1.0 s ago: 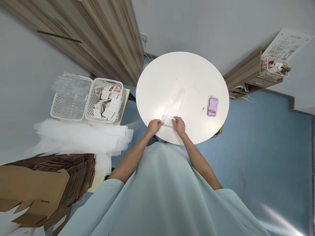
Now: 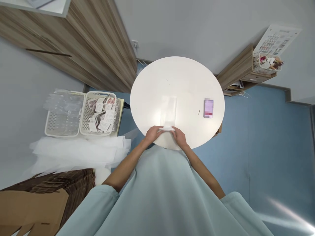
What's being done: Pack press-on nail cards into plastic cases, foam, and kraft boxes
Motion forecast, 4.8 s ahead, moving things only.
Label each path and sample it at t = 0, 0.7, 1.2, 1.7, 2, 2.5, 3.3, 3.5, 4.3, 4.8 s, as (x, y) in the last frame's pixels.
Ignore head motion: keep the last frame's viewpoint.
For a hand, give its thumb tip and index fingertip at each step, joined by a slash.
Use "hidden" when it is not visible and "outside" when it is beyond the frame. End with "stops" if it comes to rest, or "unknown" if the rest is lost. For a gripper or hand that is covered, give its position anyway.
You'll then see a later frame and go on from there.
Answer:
white foam-wrapped case: (167, 128) (168, 121) (167, 131) (167, 122) (168, 121) (167, 131) (167, 123) (166, 123) (152, 128) (150, 130)
left hand: (164, 130)/(163, 129) (164, 123)/(167, 120) (165, 137)/(166, 130) (164, 124)/(161, 128) (166, 121)/(166, 117) (166, 139)/(167, 131) (165, 125)/(162, 128) (164, 124)/(162, 127) (149, 131)/(147, 128) (147, 134)/(144, 128)
right hand: (172, 131)/(171, 127) (171, 126)/(169, 120) (170, 137)/(169, 130) (172, 124)/(173, 123) (171, 123)/(169, 118) (169, 140)/(169, 131) (171, 121)/(172, 117) (171, 122)/(169, 117) (155, 138)/(155, 131) (152, 143)/(153, 134)

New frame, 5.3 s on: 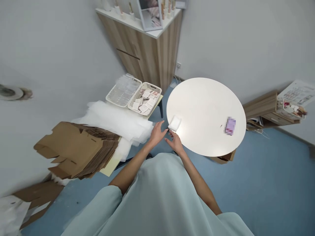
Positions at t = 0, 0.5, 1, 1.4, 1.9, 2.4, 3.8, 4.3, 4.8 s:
kraft mailer box: (66, 147) (66, 147) (71, 146) (71, 147) (36, 153) (148, 115) (199, 130) stops
left hand: (166, 129)/(164, 121) (99, 154)/(96, 149) (86, 155)/(94, 154) (92, 158)/(98, 154) (28, 170)/(36, 156) (138, 140)/(150, 136) (185, 137)/(189, 135) (186, 132)/(189, 129) (186, 129)/(186, 123)
right hand: (165, 139)/(168, 130) (113, 151)/(115, 143) (97, 161)/(96, 151) (107, 162)/(105, 153) (94, 153)/(96, 152) (173, 126)/(177, 132) (206, 130)/(212, 122) (198, 141)/(206, 127) (199, 141)/(206, 127)

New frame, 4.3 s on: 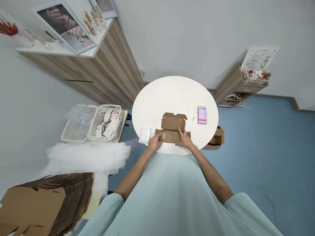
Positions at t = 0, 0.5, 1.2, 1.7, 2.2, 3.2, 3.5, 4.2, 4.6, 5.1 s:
white foam-wrapped case: (145, 136) (145, 136) (145, 136) (145, 136) (145, 136) (145, 136) (145, 136) (154, 134) (174, 137) (177, 137)
kraft mailer box: (172, 133) (172, 133) (172, 133) (174, 133) (175, 133) (177, 134) (176, 134) (177, 133) (178, 128) (178, 128)
left hand: (160, 141)/(162, 136) (159, 137)/(156, 132) (163, 138)/(163, 137) (163, 138)/(164, 137) (166, 138)/(167, 130) (168, 140)/(171, 130) (156, 137)/(153, 132) (150, 136)/(148, 132) (169, 136)/(170, 131) (173, 137)/(173, 137)
right hand: (175, 145)/(178, 127) (176, 144)/(178, 127) (175, 145)/(177, 127) (190, 139)/(191, 140) (187, 139)/(187, 140) (186, 139)/(185, 140) (186, 136)/(188, 140) (185, 137)/(186, 140) (179, 136)/(181, 132) (181, 140)/(180, 136)

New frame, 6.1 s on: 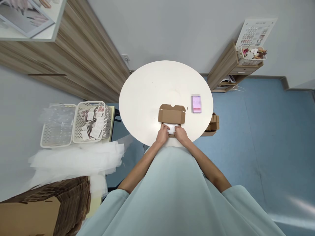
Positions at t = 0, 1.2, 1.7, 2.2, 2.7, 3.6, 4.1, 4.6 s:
white foam-wrapped case: (171, 129) (171, 123) hidden hidden hidden hidden hidden hidden
kraft mailer box: (171, 121) (171, 120) (172, 125) (173, 125) (173, 128) (173, 127) (173, 130) (173, 131)
left hand: (166, 133)/(170, 130) (162, 115)/(157, 106) (165, 130)/(162, 120) (162, 134)/(163, 125) (164, 138)/(165, 131) (163, 135)/(162, 128) stops
right hand: (176, 132)/(176, 131) (180, 113)/(184, 105) (181, 131)/(180, 119) (183, 133)/(183, 124) (182, 138)/(180, 132) (183, 134)/(181, 130) (182, 134)/(180, 130) (183, 131)/(182, 130)

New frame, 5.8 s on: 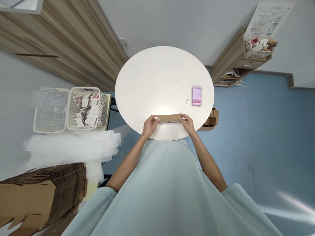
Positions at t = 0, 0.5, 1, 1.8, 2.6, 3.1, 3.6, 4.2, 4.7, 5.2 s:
kraft mailer box: (169, 119) (170, 123) (170, 129) (185, 154) (232, 148) (233, 132) (235, 114) (225, 100) (215, 104) (216, 102)
left hand: (160, 119)/(158, 118) (161, 127)/(158, 123) (163, 135)/(161, 131) (175, 161)/(173, 152) (223, 149)/(216, 144) (224, 134)/(217, 134) (226, 117)/(222, 116) (222, 105)/(219, 103) (214, 110)/(211, 108) (217, 111)/(216, 110)
right hand: (179, 117)/(179, 114) (180, 125)/(180, 121) (179, 133)/(179, 131) (195, 162)/(195, 155) (241, 157)/(237, 154) (241, 139)/(237, 136) (239, 120)/(238, 116) (227, 104)/(225, 102) (217, 107)/(215, 106) (224, 108)/(221, 106)

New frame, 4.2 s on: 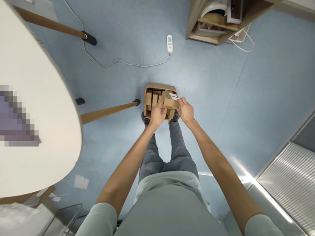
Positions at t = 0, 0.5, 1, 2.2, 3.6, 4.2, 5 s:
kraft mailer box: (170, 100) (169, 94) (169, 92) hidden hidden hidden hidden
left hand: (166, 109)/(165, 101) (167, 103)/(166, 98) (166, 110)/(165, 107) outside unknown
right hand: (176, 107)/(176, 101) (173, 98)/(172, 95) (178, 106)/(175, 102) outside unknown

